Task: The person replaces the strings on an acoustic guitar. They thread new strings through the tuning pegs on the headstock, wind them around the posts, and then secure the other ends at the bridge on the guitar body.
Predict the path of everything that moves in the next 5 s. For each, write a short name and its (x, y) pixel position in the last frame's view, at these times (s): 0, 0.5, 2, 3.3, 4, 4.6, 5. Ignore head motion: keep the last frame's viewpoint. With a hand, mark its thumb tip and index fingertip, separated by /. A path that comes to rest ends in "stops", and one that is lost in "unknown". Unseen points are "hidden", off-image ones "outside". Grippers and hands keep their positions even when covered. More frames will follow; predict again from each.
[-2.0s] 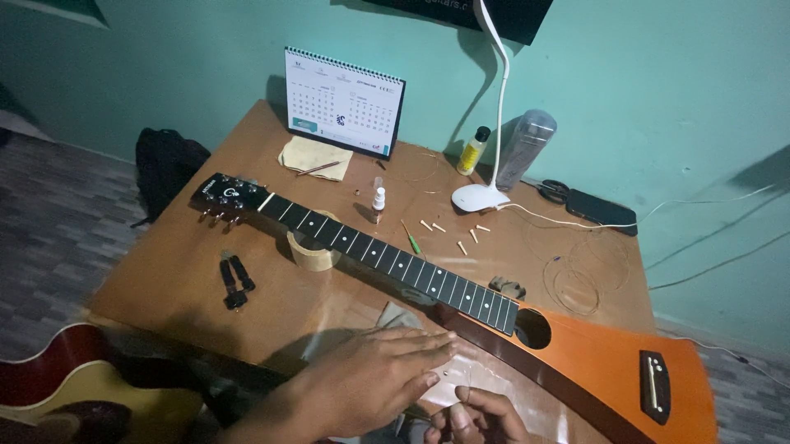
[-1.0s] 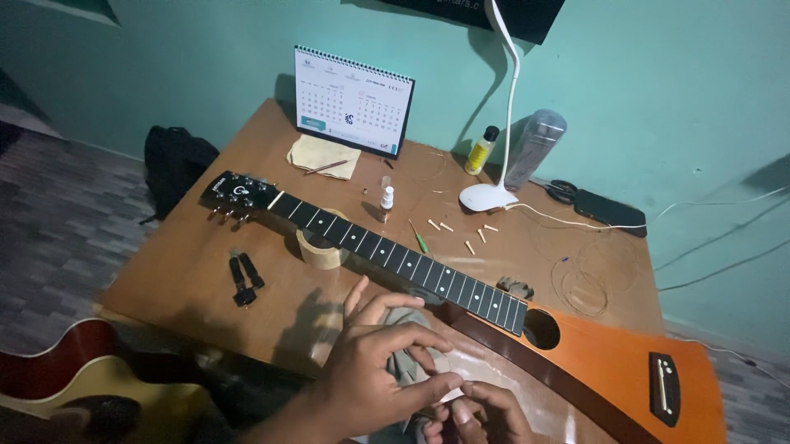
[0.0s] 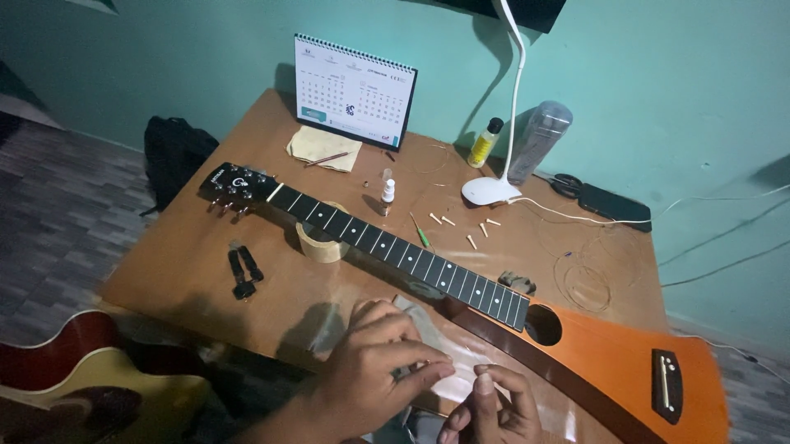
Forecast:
thin metal guitar string: (462, 369) (452, 368) (444, 404) (449, 385) (446, 389) (443, 383) (441, 383)
left hand: (452, 369)/(446, 360) (440, 357)/(440, 365) (443, 406)/(443, 409) (446, 378)/(437, 368) (435, 388)/(440, 391) (418, 376)/(437, 381) (420, 368)/(458, 400)
right hand: (479, 376)/(470, 374) (494, 377)/(483, 376) (460, 372)/(456, 373) (472, 373)/(466, 380) (468, 377)/(462, 379) (470, 373)/(464, 374) (474, 373)/(470, 373)

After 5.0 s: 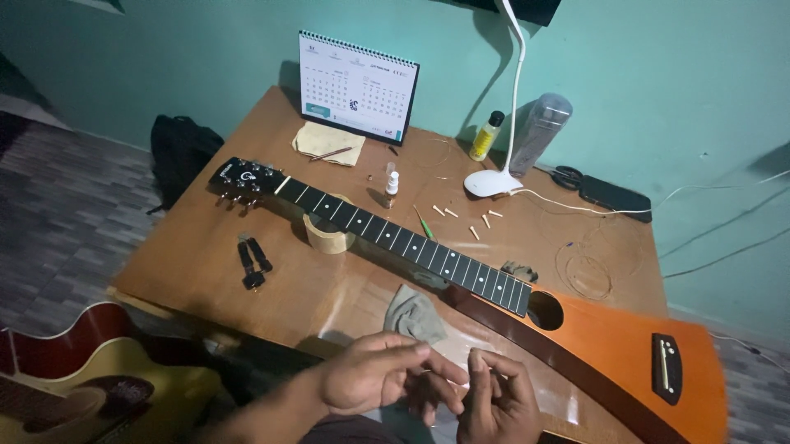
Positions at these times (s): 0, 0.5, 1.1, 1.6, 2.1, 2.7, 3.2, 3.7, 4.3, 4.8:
thin metal guitar string: (447, 368) (446, 363) (428, 394) (429, 390) (456, 375) (459, 386) (451, 376) (446, 378) (447, 383) (449, 386)
left hand: (427, 352)/(464, 382) (431, 354)/(432, 389) (444, 431)/(411, 435) (427, 437)/(436, 397) (410, 387)/(423, 389) (449, 376)/(467, 379) (436, 336)/(452, 339) (432, 329)/(432, 346) (440, 353)/(448, 353) (443, 365)/(446, 349)
right hand: (478, 358)/(475, 359) (478, 358)/(474, 359) (463, 369)/(460, 369) (500, 354)/(491, 356) (516, 353)/(513, 355) (506, 359)/(502, 360) (491, 360)/(482, 363) (474, 355)/(466, 359) stops

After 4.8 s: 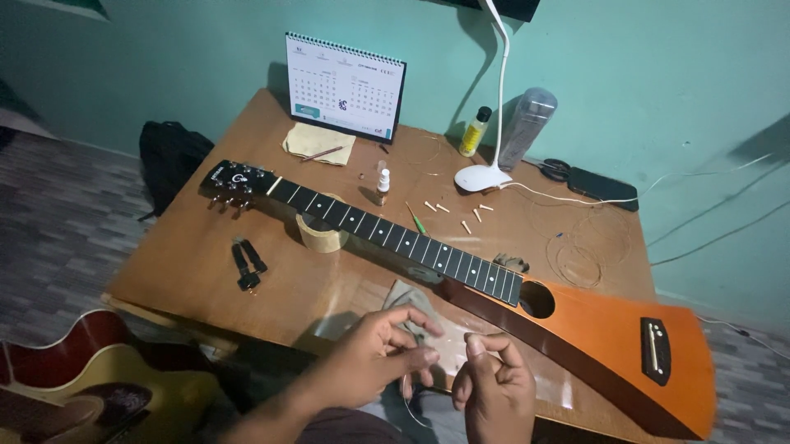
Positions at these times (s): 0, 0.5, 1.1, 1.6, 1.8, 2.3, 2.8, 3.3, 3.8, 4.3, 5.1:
thin metal guitar string: (444, 372) (441, 366) (450, 354) (453, 352) (450, 363) (447, 365) (437, 365) (447, 346) (449, 364) (446, 371) (432, 368)
left hand: (438, 352)/(441, 337) (428, 348)/(455, 367) (418, 348)/(440, 338) (409, 325)/(413, 339) (413, 335)/(417, 350) (420, 345)/(447, 341) (415, 352)/(445, 333) (403, 339)/(409, 330) (413, 352)/(434, 358) (425, 362)/(445, 369) (421, 367)/(448, 378)
right hand: (473, 339)/(467, 347) (462, 340)/(459, 350) (489, 337)/(486, 343) (505, 342)/(501, 346) (504, 349)/(500, 352) (487, 341)/(476, 343) (479, 340)/(458, 341) (514, 340)/(504, 336) (511, 334)/(491, 337) (493, 341)/(486, 342) (469, 335)/(461, 332)

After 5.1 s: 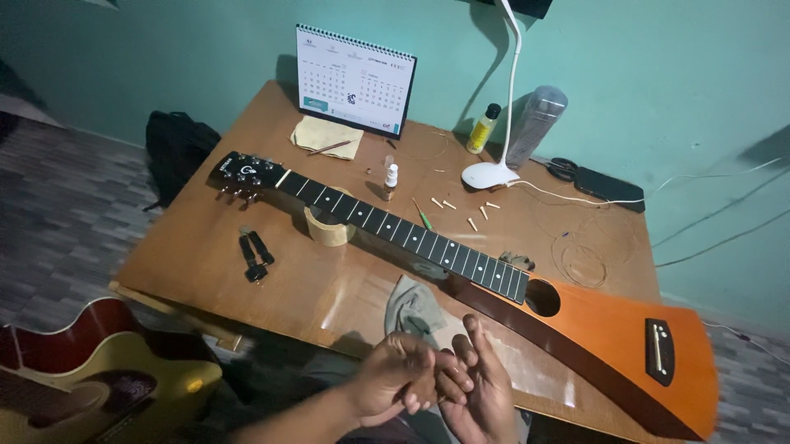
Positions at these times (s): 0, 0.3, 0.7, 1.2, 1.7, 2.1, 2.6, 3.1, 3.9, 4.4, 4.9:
thin metal guitar string: (439, 360) (434, 352) (443, 350) (437, 366) (450, 355) (457, 352) (440, 355) (444, 316) (420, 267) (476, 306) (491, 353)
left hand: (430, 358)/(456, 370) (426, 333)/(444, 338) (390, 318)/(406, 348) (435, 370)/(455, 409) (424, 335)/(441, 345) (400, 315)/(402, 343) (442, 366)/(455, 385) (425, 327)/(431, 332) (228, 223)/(236, 267) (369, 286)/(377, 293) (499, 367)/(440, 329)
right hand: (477, 329)/(469, 326) (483, 328)/(475, 322) (511, 329)/(503, 323) (472, 332)/(463, 334) (496, 329)/(488, 330) (531, 333)/(522, 330) (487, 327)/(473, 332) (497, 326)/(482, 334) (626, 355)/(607, 345) (537, 362)/(518, 356) (469, 379)/(464, 383)

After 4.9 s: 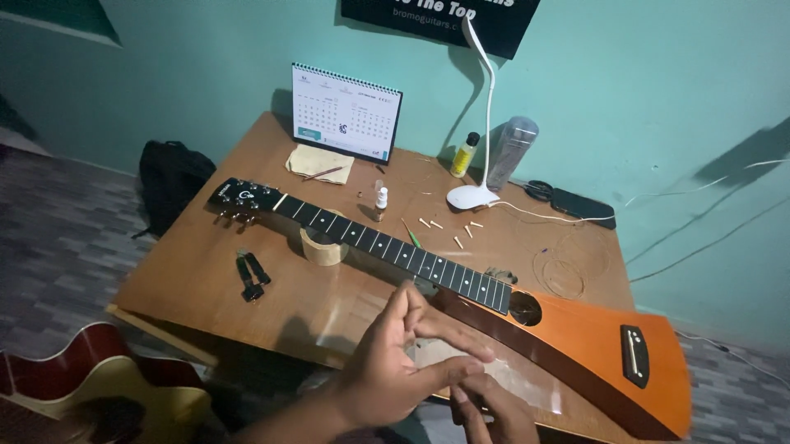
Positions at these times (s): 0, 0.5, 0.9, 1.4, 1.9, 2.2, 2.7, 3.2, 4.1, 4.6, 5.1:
thin metal guitar string: (474, 360) (471, 354) (480, 347) (448, 332) (425, 326) (412, 349) (447, 341) (495, 351) (558, 336) (555, 293) (546, 292)
left hand: (478, 365)/(426, 334) (469, 352)/(429, 340) (466, 346)/(428, 326) (441, 302)/(405, 306) (418, 295)/(398, 299) (414, 299)/(397, 307) (440, 351)/(453, 341) (421, 382)/(405, 404) (439, 308)/(418, 325) (476, 262)/(458, 290) (481, 262)/(462, 288)
right hand: (456, 390)/(452, 394) (469, 381)/(474, 367) (462, 371)/(475, 367) (434, 376)/(449, 359) (423, 363)/(433, 351) (421, 373)/(409, 378) (461, 363)/(445, 367) (589, 359)/(621, 346) (692, 388)/(695, 381) (655, 352)/(657, 351) (647, 358)/(646, 352)

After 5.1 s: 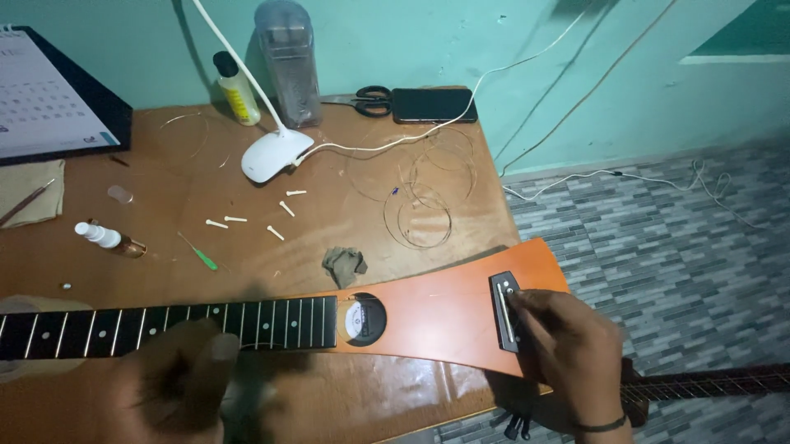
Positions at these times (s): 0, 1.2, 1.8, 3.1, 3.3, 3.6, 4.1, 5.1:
thin metal guitar string: (370, 303) (371, 306) (277, 318) (225, 364) (220, 356) (203, 367) (235, 346) (372, 304)
white bridge pin: (275, 232) (275, 232) (275, 232) (275, 232) (275, 232) (278, 214) (292, 213) (515, 292)
left hand: (222, 347)/(212, 396) (275, 348)/(250, 394) (183, 334)/(153, 395) (207, 369)/(203, 369) (204, 366)/(206, 362) (207, 377)/(210, 374) (228, 354)/(237, 351) (231, 318)/(232, 324)
right hand: (521, 311)/(520, 302) (509, 301)/(514, 317) (437, 350)/(445, 324) (233, 365)/(237, 361) (261, 337)/(258, 337) (262, 229)/(268, 225) (278, 235)/(270, 214) (519, 305)/(523, 302)

